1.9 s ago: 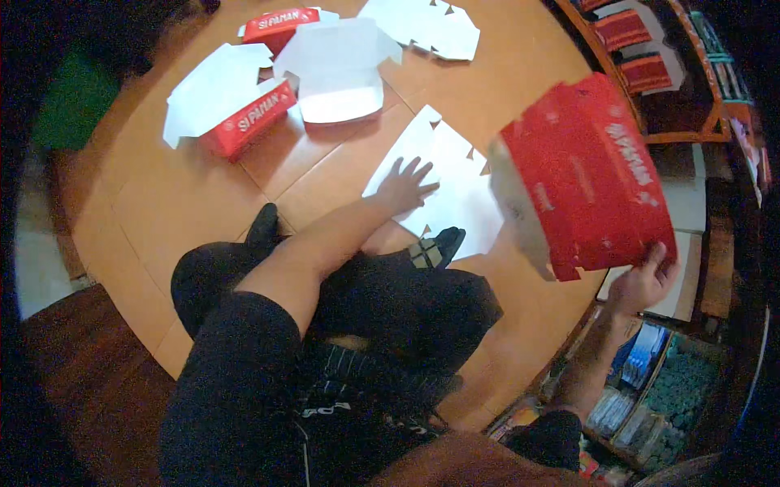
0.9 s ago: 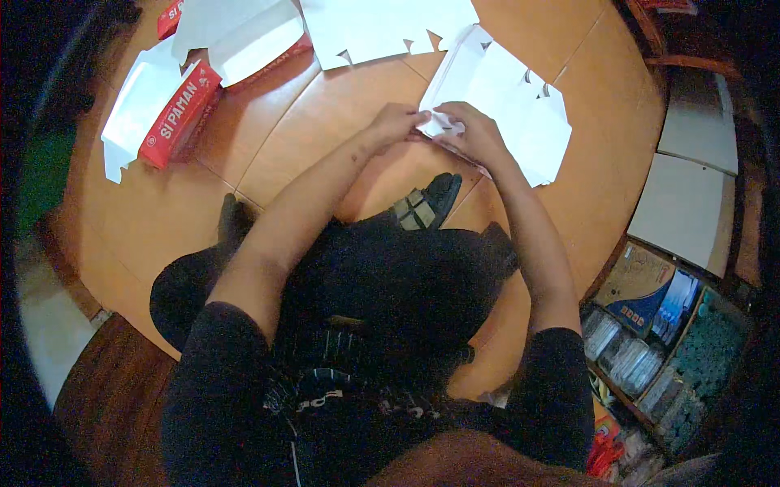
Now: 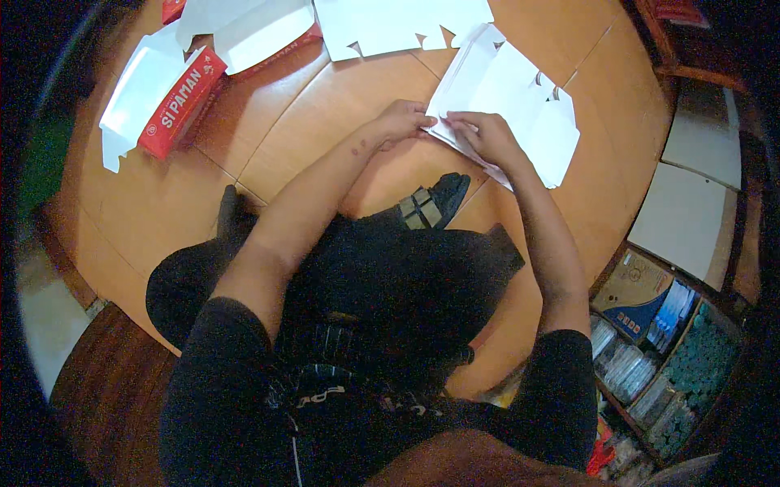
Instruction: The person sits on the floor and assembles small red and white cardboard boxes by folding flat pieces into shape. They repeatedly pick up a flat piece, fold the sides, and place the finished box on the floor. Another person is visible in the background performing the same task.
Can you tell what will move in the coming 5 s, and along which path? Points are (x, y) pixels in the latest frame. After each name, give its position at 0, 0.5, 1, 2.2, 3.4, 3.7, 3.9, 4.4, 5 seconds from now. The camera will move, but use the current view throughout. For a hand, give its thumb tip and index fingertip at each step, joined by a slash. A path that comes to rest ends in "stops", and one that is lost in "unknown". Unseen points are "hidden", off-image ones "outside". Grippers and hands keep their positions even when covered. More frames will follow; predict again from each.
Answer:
red and white cardboard box: hidden (418, 117) (222, 232) (251, 208) (231, 219) (228, 221) (216, 206) (228, 221) (227, 220)
left hand: (438, 123)/(439, 122) (409, 146)/(421, 111) (175, 269)/(172, 259) (257, 266)/(246, 259) (218, 247)/(217, 249) (235, 257)/(235, 253) (245, 259)/(243, 249) (251, 256)/(249, 247) (246, 254)/(241, 246)
right hand: (457, 127)/(456, 113) (443, 150)/(434, 135) (266, 231)/(267, 221) (270, 261)/(267, 248) (262, 189)/(266, 175) (261, 226)/(257, 214) (263, 216)/(256, 209) (269, 238)/(267, 231) (264, 230)/(257, 222)

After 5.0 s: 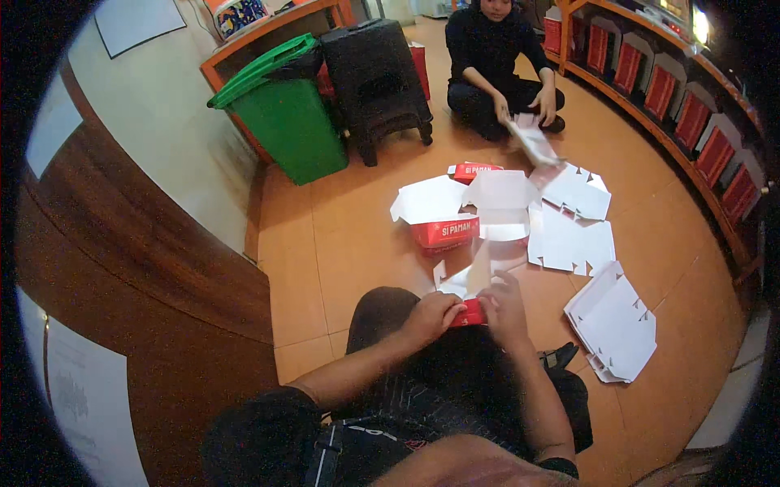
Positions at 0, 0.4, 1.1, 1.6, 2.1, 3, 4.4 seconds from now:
red and white cardboard box: (468, 286) (459, 273) (441, 296) (425, 276) (477, 304) (513, 303) (501, 323)
left hand: (463, 308)/(457, 307) (454, 286)/(453, 288) (428, 368)/(461, 333) (427, 308)/(418, 307) (492, 322)/(492, 319) (497, 291)/(499, 285) (502, 315)/(498, 312)
right hand: (483, 301)/(483, 296) (473, 308)/(491, 285) (482, 306)/(482, 282) (480, 296)/(477, 295) (514, 303)/(517, 300) (540, 323)/(540, 329) (521, 335)/(525, 337)

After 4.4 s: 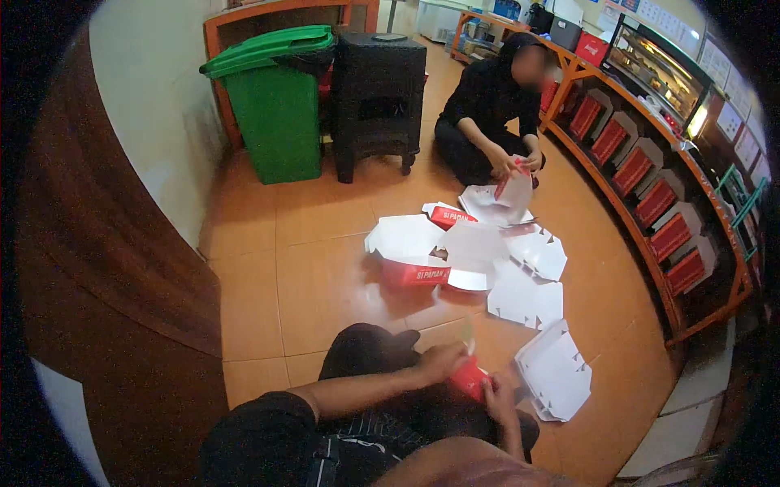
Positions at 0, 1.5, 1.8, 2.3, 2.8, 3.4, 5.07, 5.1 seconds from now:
red and white cardboard box: (467, 369) (459, 356) (466, 363) (465, 372) (464, 380) (468, 382) (451, 382) (453, 379)
left hand: (470, 362)/(464, 358) (461, 367)/(470, 348) (457, 369)/(456, 355) (459, 383)/(451, 370) (454, 392)/(450, 387) (460, 396)/(462, 390) (432, 353)/(427, 344) (434, 346)/(428, 337)
right hand: (484, 382)/(486, 383) (481, 385)/(481, 387) (484, 388)/(484, 388) (473, 394)/(473, 393) (471, 399)/(472, 398) (473, 400)/(475, 399) (490, 393)/(482, 384) (489, 391)/(484, 381)

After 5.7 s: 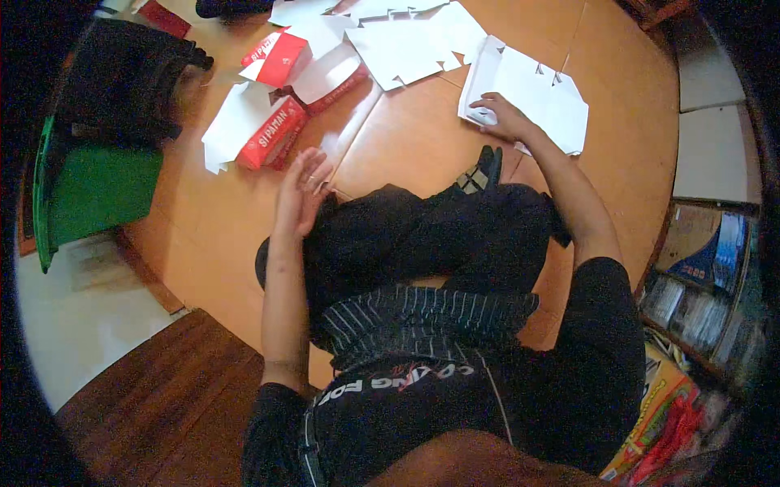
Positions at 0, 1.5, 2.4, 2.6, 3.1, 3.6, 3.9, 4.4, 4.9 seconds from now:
red and white cardboard box: (296, 52) (337, 120) stops
red and white cardboard box: hidden (348, 195) (383, 222) (384, 211) (386, 218) (398, 211) (383, 208) (359, 207) (361, 195)
left hand: (298, 159)/(314, 156) (310, 213)/(306, 204) (379, 242)/(369, 234) (371, 233)/(359, 231) (386, 238)/(374, 234) (383, 234)/(373, 240) (387, 242)/(376, 248) (385, 248)/(379, 244) (351, 210)/(363, 189)
right hand: (480, 131)/(471, 106) (378, 194)/(381, 188) (398, 227)/(393, 218) (402, 227)/(395, 216) (406, 231)/(394, 214) (444, 209)/(447, 195) (419, 215)/(424, 206) (402, 228)/(399, 221) (387, 248)/(407, 212)

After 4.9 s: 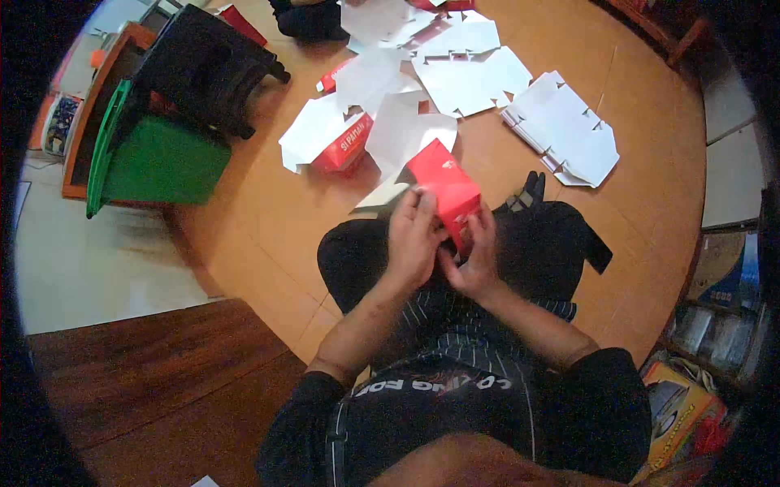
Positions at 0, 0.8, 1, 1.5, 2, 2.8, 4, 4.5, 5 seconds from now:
red and white cardboard box: (433, 189) (312, 219) (346, 200) (375, 195) (382, 184) (423, 183) (408, 214) (400, 186) (350, 83)
left hand: (425, 196)/(434, 184) (342, 240)/(336, 241) (359, 211)/(362, 217) (385, 198)/(384, 206) (357, 194)/(356, 180) (392, 192)/(391, 192) (380, 222)/(372, 212) (382, 164)/(380, 160) (382, 120)/(365, 120)
right hand: (447, 243)/(469, 206) (377, 199)/(369, 191) (400, 170)/(395, 168) (403, 181)/(401, 173) (412, 182)/(414, 176) (457, 176)/(459, 178) (451, 183)/(455, 164) (484, 166)/(469, 158) (453, 139)/(445, 143)

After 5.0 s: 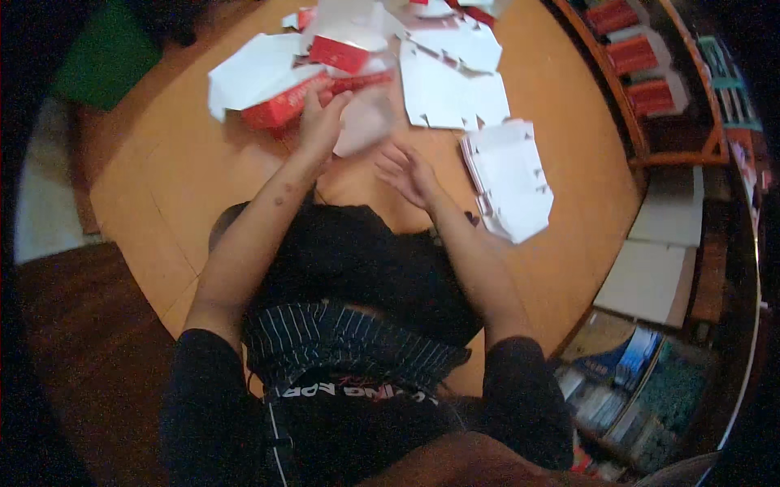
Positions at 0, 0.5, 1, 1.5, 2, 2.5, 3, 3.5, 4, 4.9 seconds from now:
red and white cardboard box: (347, 37) (365, 28) stops
red and white cardboard box: hidden (512, 173) (517, 155) (428, 185) (372, 240) (391, 240) (385, 238) (374, 231) (373, 229) (395, 210)
left hand: (348, 93)/(327, 82) (389, 184)/(392, 175) (364, 164)/(365, 145) (398, 192)/(402, 176) (357, 246)/(352, 231) (376, 268)/(372, 251) (363, 257)/(345, 258) (354, 238)/(340, 243) (363, 249)/(359, 247) (384, 215)/(398, 202)
right hand: (407, 144)/(393, 142) (466, 147)/(472, 133) (528, 139)/(528, 138) (434, 205)/(432, 193) (387, 246)/(386, 253) (392, 264)/(384, 252) (422, 258)/(431, 242) (421, 223)/(421, 221) (398, 244)/(400, 238) (372, 260)/(428, 246)

